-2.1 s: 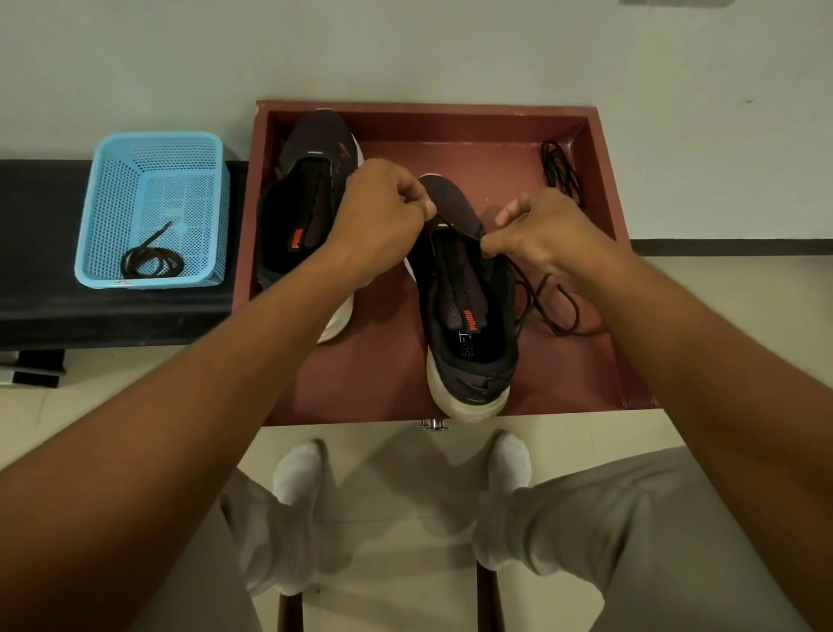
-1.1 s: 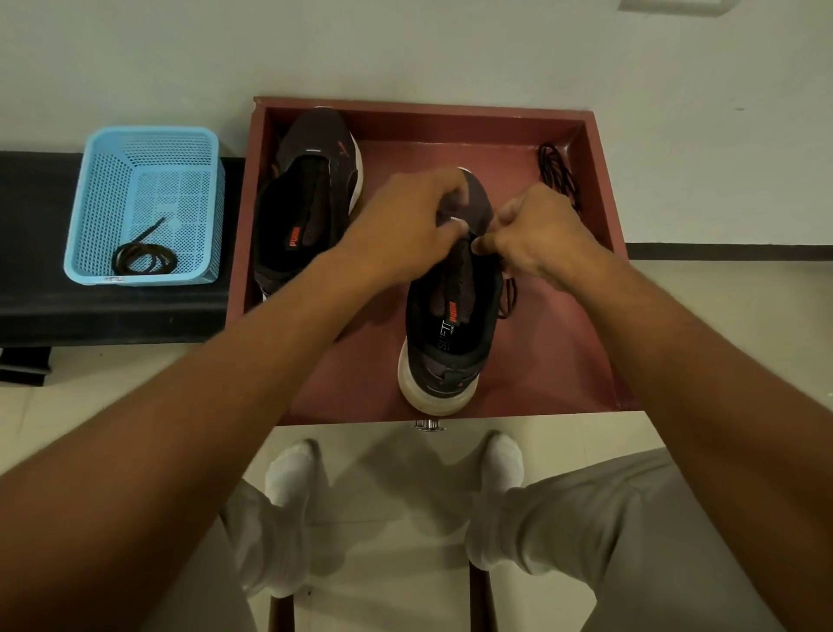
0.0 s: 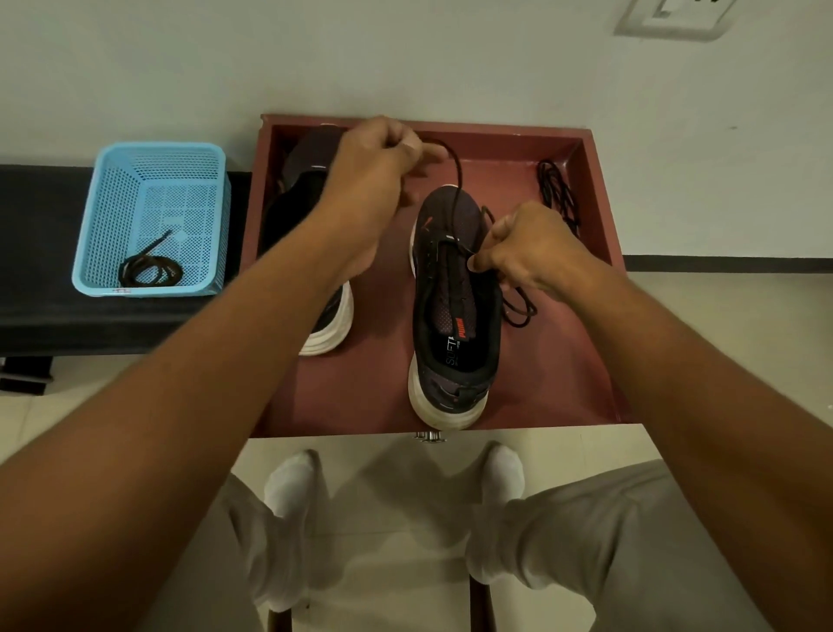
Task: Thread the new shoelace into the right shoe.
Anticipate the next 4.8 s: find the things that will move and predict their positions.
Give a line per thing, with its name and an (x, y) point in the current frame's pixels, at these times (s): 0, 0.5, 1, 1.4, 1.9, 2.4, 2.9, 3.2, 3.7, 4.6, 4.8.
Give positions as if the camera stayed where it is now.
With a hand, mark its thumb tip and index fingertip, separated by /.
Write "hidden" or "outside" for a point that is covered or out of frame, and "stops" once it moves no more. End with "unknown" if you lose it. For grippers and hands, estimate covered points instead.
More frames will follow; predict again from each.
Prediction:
brown shoelace: (458, 242) (450, 252) (468, 256) (467, 254) (441, 198) (432, 197) (419, 199) (424, 230) (431, 233) (517, 298) (465, 251)
left hand: (410, 157)/(421, 155) (411, 176)/(414, 175) (459, 248)/(458, 241) (446, 220)/(438, 225) (379, 103)/(385, 107) (352, 102)/(364, 103) (339, 134)/(352, 138) (367, 150)/(378, 154) (370, 158)/(383, 160) (460, 243)/(455, 239) (445, 235)/(444, 242)
right hand: (471, 267)/(480, 266) (470, 266)/(480, 265) (471, 268)/(479, 264) (475, 268)/(483, 264) (472, 269)/(481, 264) (470, 265)/(481, 264) (471, 266)/(484, 265) (489, 262)/(488, 257) (496, 240)/(493, 247) (472, 256)/(482, 257) (480, 256)/(483, 260)

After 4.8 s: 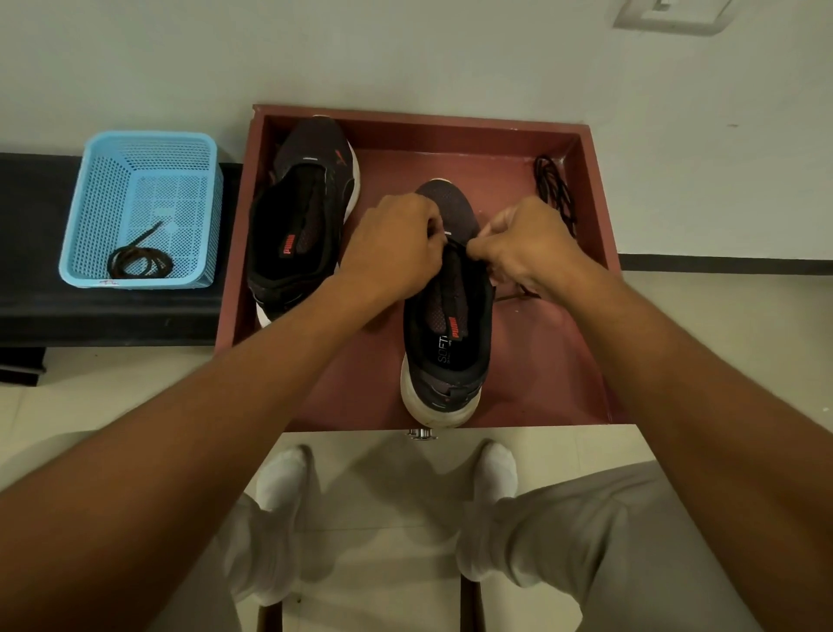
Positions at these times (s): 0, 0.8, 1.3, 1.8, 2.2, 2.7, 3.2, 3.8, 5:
brown shoelace: (457, 246) (436, 215) (445, 187) (494, 200) (418, 164) (442, 170) (514, 189) (527, 276) (521, 304)
left hand: (438, 230)/(436, 237) (414, 154)/(443, 168) (418, 137)/(450, 149) (420, 133)/(430, 156) (414, 102)/(428, 126) (410, 131)/(424, 155) (483, 143)/(510, 218) (505, 279)/(493, 290) (413, 251)/(419, 237)
right hand: (472, 252)/(476, 255) (463, 217)/(476, 218) (471, 189)/(469, 195) (505, 203)/(515, 194) (400, 241)/(406, 228) (485, 157)/(469, 147) (552, 70)/(531, 87) (485, 174)/(471, 183) (445, 234)/(444, 239)

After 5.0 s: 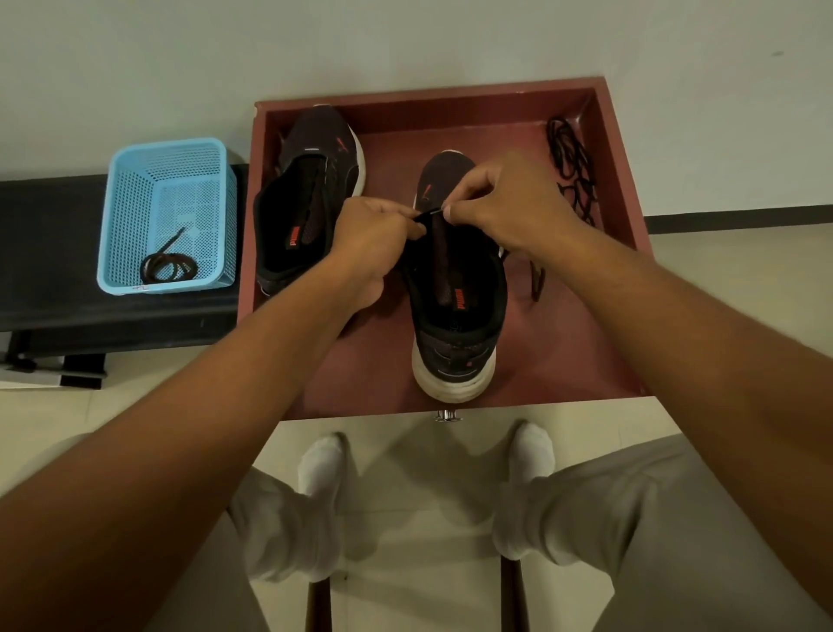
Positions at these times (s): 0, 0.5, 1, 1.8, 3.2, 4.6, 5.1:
brown shoelace: (535, 278) (428, 213) (502, 172) (427, 216) (423, 189) (389, 166) (460, 177)
left hand: (419, 233)/(424, 218) (421, 234)/(426, 215) (423, 233)/(427, 219) (415, 217)/(421, 211) (408, 211)/(413, 214) (313, 103)/(318, 113) (421, 198)/(429, 198)
right hand: (450, 212)/(448, 217) (441, 211)/(440, 222) (438, 212)/(432, 221) (435, 219)/(438, 203) (474, 245)/(481, 231) (472, 232)/(493, 232) (473, 233)/(490, 232)

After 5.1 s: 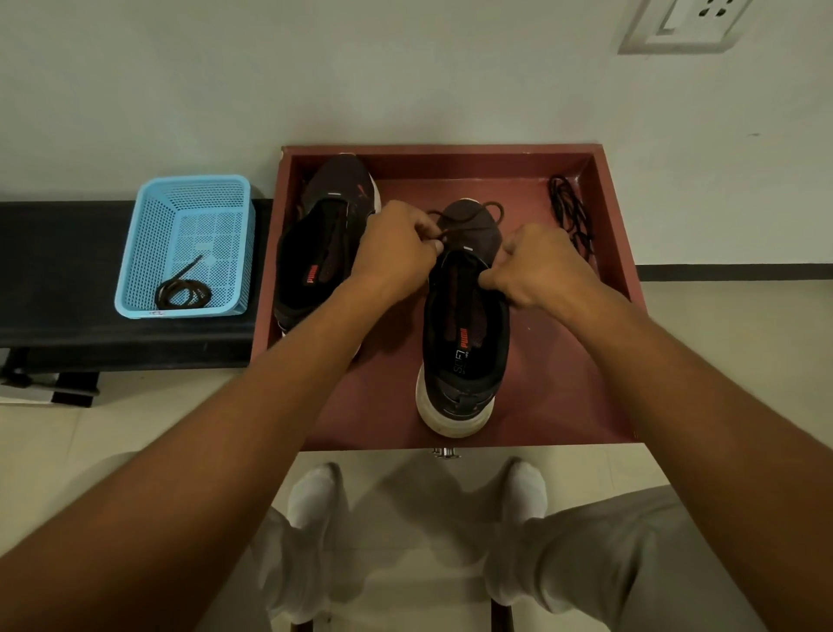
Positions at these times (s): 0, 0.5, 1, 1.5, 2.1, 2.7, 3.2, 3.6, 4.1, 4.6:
brown shoelace: (471, 227) (428, 230) (451, 194) (506, 220) (501, 201) (519, 167) (562, 109) (592, 5) outside (563, 116)
left hand: (433, 243)/(441, 243) (416, 208)/(415, 219) (429, 207)/(428, 215) (427, 179)/(443, 196) (441, 42)/(475, 74) outside outside unknown
right hand: (481, 278)/(496, 278) (480, 265)/(495, 276) (494, 281)/(498, 274) (524, 208)/(494, 214) (555, 119)/(504, 89) outside/(543, 27) outside unknown

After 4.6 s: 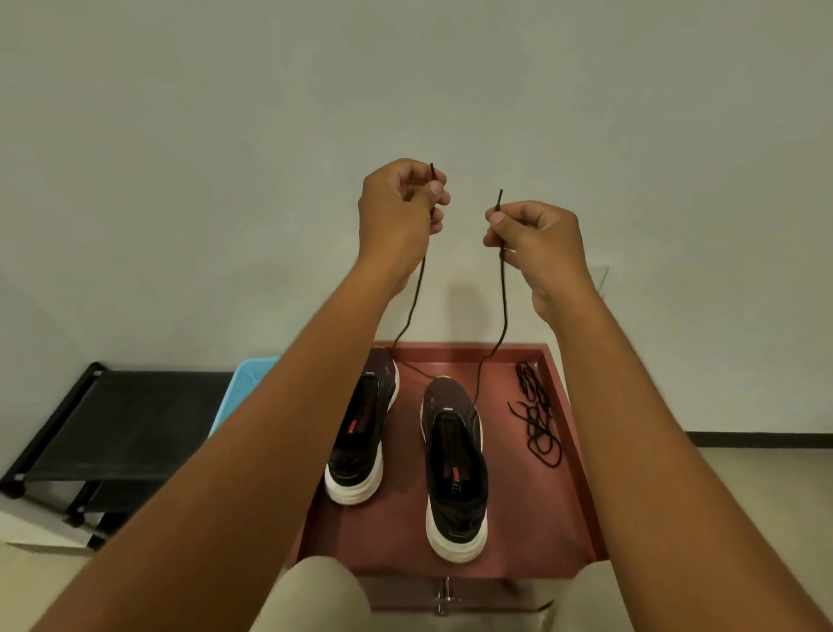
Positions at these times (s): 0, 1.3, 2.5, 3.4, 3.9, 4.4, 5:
brown shoelace: (484, 358) (476, 407) (482, 413) (480, 344) (481, 318) (455, 353) (443, 375)
left hand: (426, 191)/(440, 188) (436, 425)/(427, 410) (437, 376)/(443, 381) (448, 188)/(448, 177) (457, 115)/(457, 102) (412, 227)/(423, 221) (421, 411)/(421, 408)
right hand: (497, 217)/(490, 215) (471, 424)/(469, 422) (482, 363)/(468, 368) (490, 172)/(490, 163) (496, 138)/(493, 130) (487, 236)/(478, 233) (455, 383)/(449, 380)

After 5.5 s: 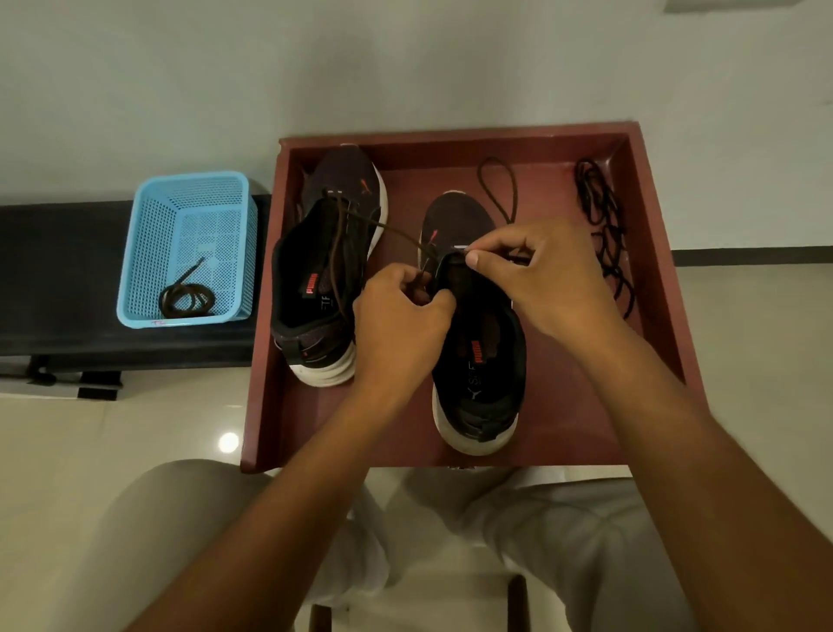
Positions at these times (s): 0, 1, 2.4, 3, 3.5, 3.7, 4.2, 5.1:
black sneaker with white sole: (476, 328) (467, 324) (466, 332) (485, 332) (495, 330) stops
brown shoelace: (411, 240) (422, 244) (419, 239) (419, 240) (428, 242) (428, 241) (428, 230) (449, 255)
left hand: (447, 287)/(440, 286) (432, 288)/(445, 284) (432, 277)/(451, 274) (449, 274)/(453, 269) (450, 261)/(463, 270) (422, 265)/(436, 270) (444, 278)/(445, 249) (402, 250)/(406, 210)
right hand: (470, 254)/(463, 251) (469, 272)/(470, 281) (456, 264)/(453, 270) (465, 268)/(467, 251) (514, 294)/(521, 270) (515, 294)/(524, 271) (509, 292)/(519, 270) (517, 292)/(529, 267)

